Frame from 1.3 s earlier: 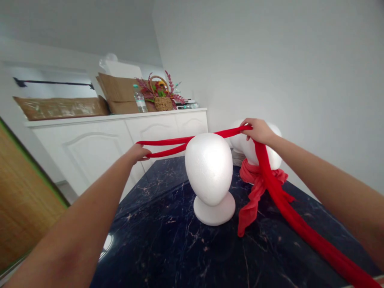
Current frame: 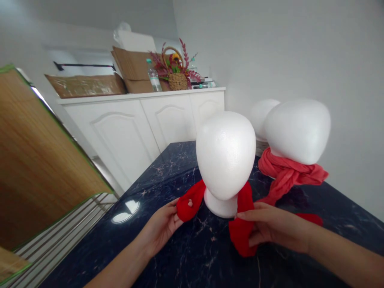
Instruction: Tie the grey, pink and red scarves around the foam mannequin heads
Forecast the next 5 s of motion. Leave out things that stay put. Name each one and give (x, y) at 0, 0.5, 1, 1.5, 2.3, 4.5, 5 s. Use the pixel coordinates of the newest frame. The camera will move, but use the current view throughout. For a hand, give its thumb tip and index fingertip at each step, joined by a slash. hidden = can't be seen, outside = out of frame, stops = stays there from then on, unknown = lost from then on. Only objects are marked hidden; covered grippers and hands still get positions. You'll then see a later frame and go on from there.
red scarf: (243, 220) (238, 213) (217, 213) (221, 217) (227, 214) (235, 211) (239, 210)
left hand: (184, 208)/(186, 196) (205, 218)/(208, 217) (216, 235)/(219, 215) (219, 229)/(229, 216) (216, 215)/(217, 205) unknown

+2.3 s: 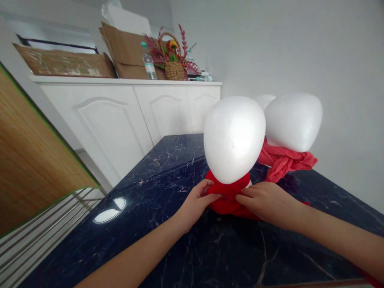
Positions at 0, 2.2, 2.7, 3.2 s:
red scarf: (230, 198) (235, 196) (239, 195) (242, 202)
right hand: (245, 202)/(242, 204) (260, 180)/(251, 175) (262, 175)/(251, 172) (268, 191)/(256, 165)

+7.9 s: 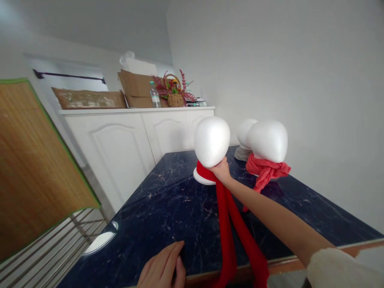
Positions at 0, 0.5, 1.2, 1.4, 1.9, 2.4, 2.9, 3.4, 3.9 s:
red scarf: (220, 186) (219, 184) (223, 187) (222, 190) (220, 188) (220, 187) (207, 194) (209, 195) (199, 188)
right hand: (204, 168)/(218, 156) (219, 176)/(220, 162) unknown

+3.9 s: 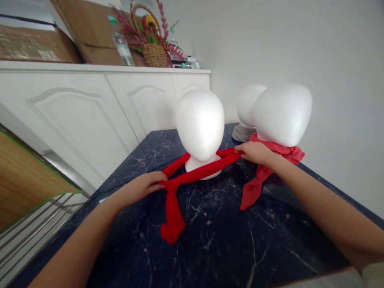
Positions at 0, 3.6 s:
red scarf: (186, 178) (219, 159)
left hand: (166, 185)/(169, 188) (126, 151)/(120, 152)
right hand: (239, 156)/(236, 156) (237, 185)/(223, 180)

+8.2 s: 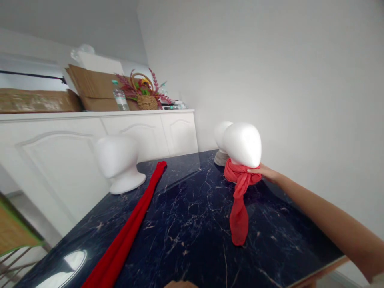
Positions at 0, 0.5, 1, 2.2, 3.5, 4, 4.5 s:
white foam mannequin head: (243, 147) (232, 149) (210, 155) (184, 168) (184, 168) (188, 166) (191, 163)
pink scarf: (242, 178) (230, 181) (209, 193) (194, 207) (184, 205) (221, 197) (224, 197)
right hand: (246, 170)/(243, 159) (238, 172)/(239, 161) (217, 181)/(220, 166) (206, 199)/(199, 195) (209, 202)/(205, 191) (233, 192)/(229, 193) (238, 191)/(232, 195)

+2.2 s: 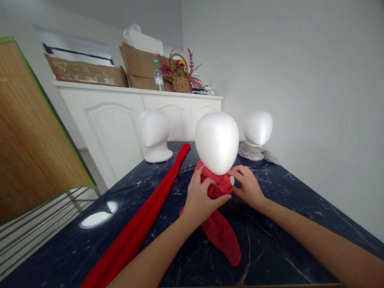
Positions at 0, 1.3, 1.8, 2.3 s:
pink scarf: (220, 186) (211, 182) (244, 185) (247, 186)
left hand: (227, 195)/(217, 186) (188, 176)/(191, 167) (219, 179)/(209, 165) (229, 173)/(211, 154)
right hand: (231, 182)/(225, 176) (234, 185)/(231, 174) (258, 183)/(253, 183) (263, 184)/(256, 185)

